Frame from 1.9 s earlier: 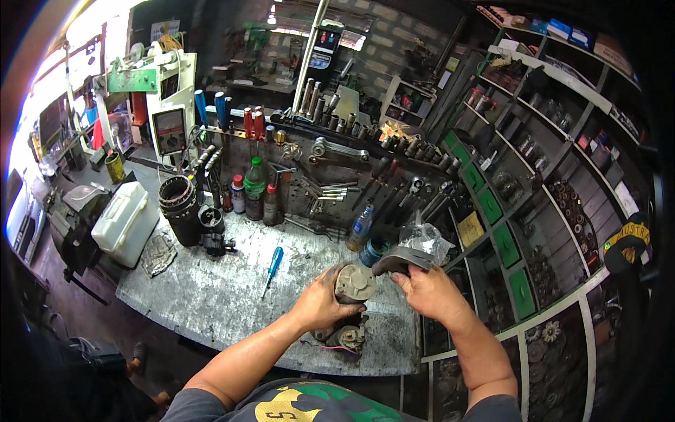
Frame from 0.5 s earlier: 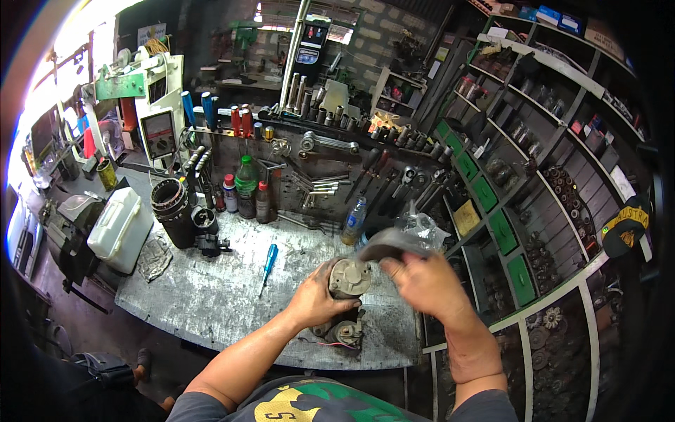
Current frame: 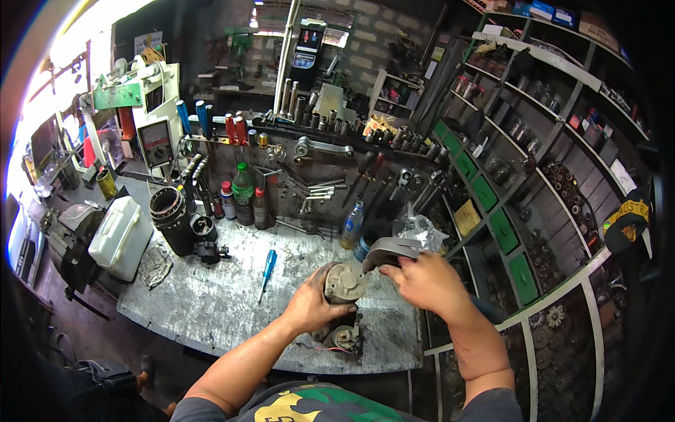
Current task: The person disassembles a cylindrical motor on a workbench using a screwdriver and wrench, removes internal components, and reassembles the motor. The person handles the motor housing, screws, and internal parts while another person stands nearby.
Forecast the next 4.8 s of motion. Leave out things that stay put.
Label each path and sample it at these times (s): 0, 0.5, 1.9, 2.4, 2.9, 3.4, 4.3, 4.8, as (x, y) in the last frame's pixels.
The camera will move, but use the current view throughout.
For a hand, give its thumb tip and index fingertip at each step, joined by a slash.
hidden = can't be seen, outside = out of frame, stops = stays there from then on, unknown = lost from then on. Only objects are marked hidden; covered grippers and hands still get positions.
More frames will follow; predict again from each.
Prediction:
claw hammer with dark blue handle: (401, 256) (407, 282) (383, 337) (383, 337) (383, 337) (383, 337) (383, 337) hidden
grey cylindrical starter motor: (342, 305) (342, 305) (340, 305) (340, 305) (341, 307) (339, 317) (340, 318) (341, 326)
Y-shaped socket wrench: hidden hidden (311, 256) (316, 226) (379, 249) (369, 248) (379, 246) (382, 238)
left hand: (353, 309)/(335, 264) (344, 310)/(325, 270) (317, 265)/(308, 262) (314, 219)/(303, 213) (349, 298)/(339, 257) (366, 274)/(357, 269) (362, 275)/(353, 259) (367, 269)/(357, 266)
right hand: (389, 264)/(398, 255) (398, 293)/(400, 278) (396, 333)/(401, 321) (367, 273)/(372, 242) (383, 255)/(387, 249) (377, 259)/(381, 252) (379, 253)/(371, 251) (379, 254)/(376, 240)

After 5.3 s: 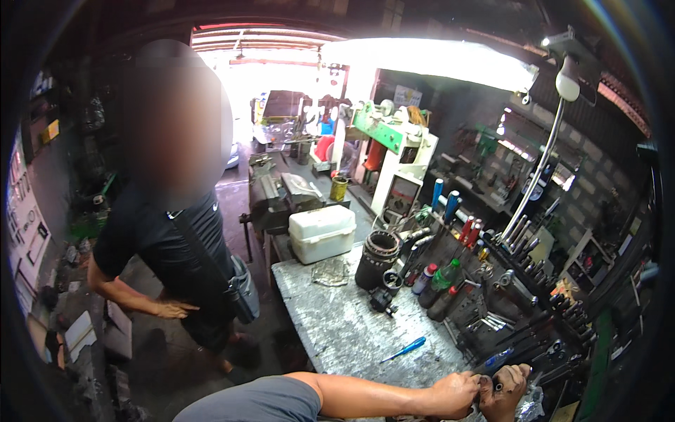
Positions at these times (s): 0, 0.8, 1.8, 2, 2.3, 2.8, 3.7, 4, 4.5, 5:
left hand: (469, 408)/(475, 394) (471, 394)/(466, 387) (480, 401)/(474, 398) (481, 397)/(479, 393) (473, 398)/(474, 393) (477, 397)/(476, 390) (473, 399)/(473, 394) (476, 400)/(474, 392) (477, 400)/(475, 391) (471, 395)/(470, 390)
right hand: (486, 379)/(494, 381) (495, 388)/(494, 384) (499, 381)/(497, 374) (498, 393)/(496, 386) (488, 390)/(501, 373) (519, 389)/(503, 386) (487, 387)/(494, 387) (509, 390)/(498, 389) (486, 380)/(487, 385) (478, 393)/(490, 381)

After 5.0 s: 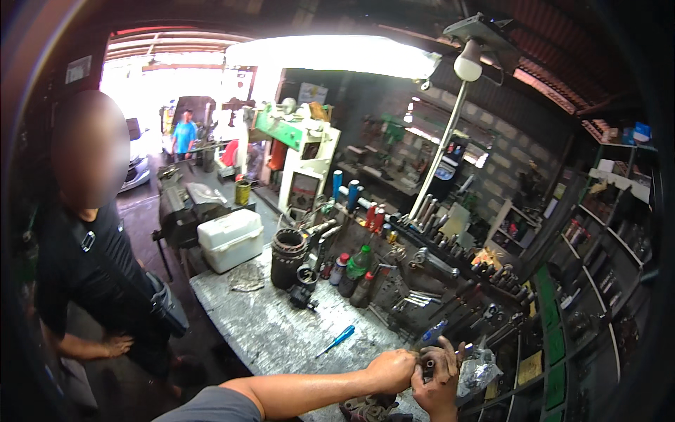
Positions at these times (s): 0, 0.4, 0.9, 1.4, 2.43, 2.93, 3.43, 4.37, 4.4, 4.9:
Y-shaped socket wrench: (429, 365) (436, 350) (433, 351) (428, 354) (426, 352) (422, 356) (428, 358) (427, 362) (425, 362) (436, 358)
left hand: (415, 372)/(413, 367) (421, 368)/(414, 365) (421, 369)/(414, 362) (421, 369)/(420, 362) (416, 368)/(407, 362) (418, 368)/(414, 362) (419, 372)/(420, 359) (403, 379)/(404, 371) (406, 378)/(407, 370) (416, 377)/(411, 369)
right hand: (419, 368)/(428, 355) (422, 358)/(427, 351) (452, 337)/(434, 342) (433, 353)/(430, 350) (436, 331)/(426, 335) (431, 360)/(424, 356) (433, 360)/(436, 357) (414, 362)/(424, 350) (414, 366)/(424, 359) (463, 334)/(440, 345)

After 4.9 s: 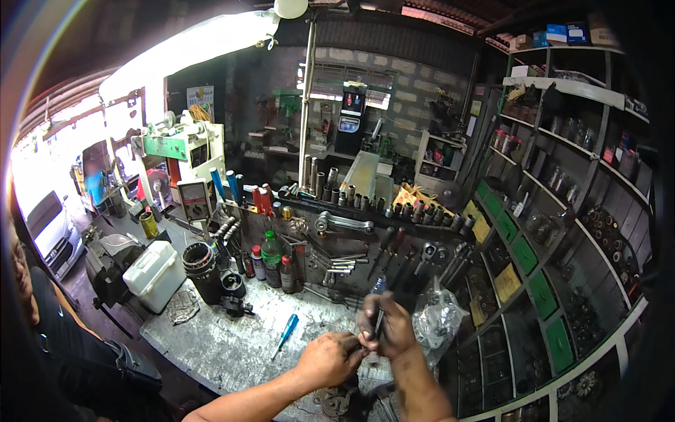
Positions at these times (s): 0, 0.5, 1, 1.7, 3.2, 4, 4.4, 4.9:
Y-shaped socket wrench: (376, 329) (365, 329) (385, 326) (380, 330) (369, 339) (332, 347) (345, 351) (338, 354)
left hand: (365, 353)/(359, 345) (369, 350)/(363, 343) (372, 349)/(365, 342) (373, 347)/(368, 338) (369, 350)/(362, 343) (332, 370)/(334, 349) (357, 377)/(359, 350) (350, 378)/(364, 348)
right hand: (393, 296)/(370, 316) (382, 343)/(374, 338) (397, 306)/(376, 316) (372, 339)/(375, 322) (373, 345)/(374, 338) (339, 358)/(337, 342) (325, 366)/(325, 338) (310, 371)/(315, 354)

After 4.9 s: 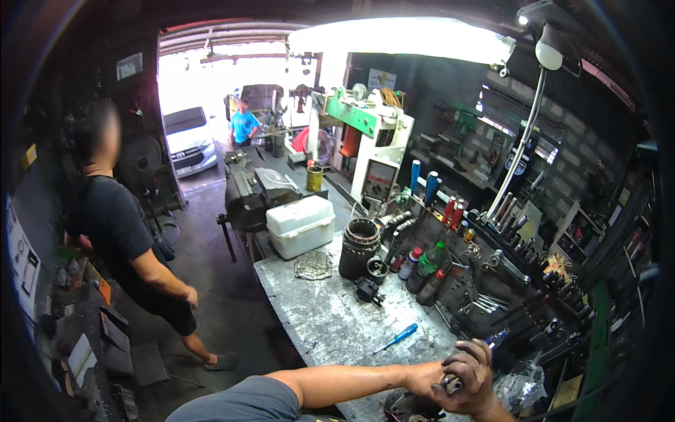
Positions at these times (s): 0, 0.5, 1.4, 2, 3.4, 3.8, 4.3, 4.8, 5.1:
Y-shaped socket wrench: (455, 380) (458, 369) (471, 376) (465, 372) (471, 363) (474, 366) (467, 373) (456, 376) (452, 375)
left hand: (440, 404)/(469, 384) (445, 394)/(458, 371) (453, 380)/(461, 364) (446, 383)/(458, 367) (449, 380)/(461, 367) (450, 380)/(461, 368) (443, 383)/(459, 366) (438, 379)/(453, 363) (434, 373)/(444, 362)
right hand: (432, 385)/(450, 373) (477, 373)/(468, 367) (468, 382)/(485, 365) (450, 379)/(461, 367) (459, 374)/(465, 362) (461, 378)/(464, 367) (456, 376)/(466, 362) (450, 375)/(461, 361) (445, 372)/(456, 359)

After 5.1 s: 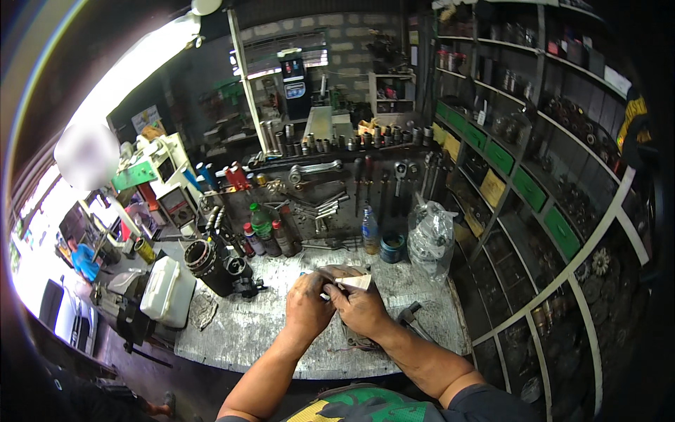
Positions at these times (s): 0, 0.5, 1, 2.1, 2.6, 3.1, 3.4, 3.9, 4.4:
grey cylindrical starter motor: (359, 332) (359, 312) stops
Y-shaped socket wrench: (342, 283) (433, 262) (441, 305) (426, 321) (434, 330) (431, 331) (427, 331) (422, 330) (421, 329)
left hand: (332, 294)/(328, 280) (341, 274)/(327, 272) (326, 249)/(315, 251) (373, 273)/(364, 266) (373, 273)/(356, 269) (372, 273)/(353, 269) (375, 273)/(355, 270) (373, 272)/(361, 265) (371, 274)/(366, 265)
right hand: (328, 288)/(325, 272) (410, 268)/(408, 250) (442, 316)/(444, 304) (420, 325)/(424, 326) (424, 326)/(425, 329) (425, 323)/(429, 331) (427, 324)/(430, 327) stops

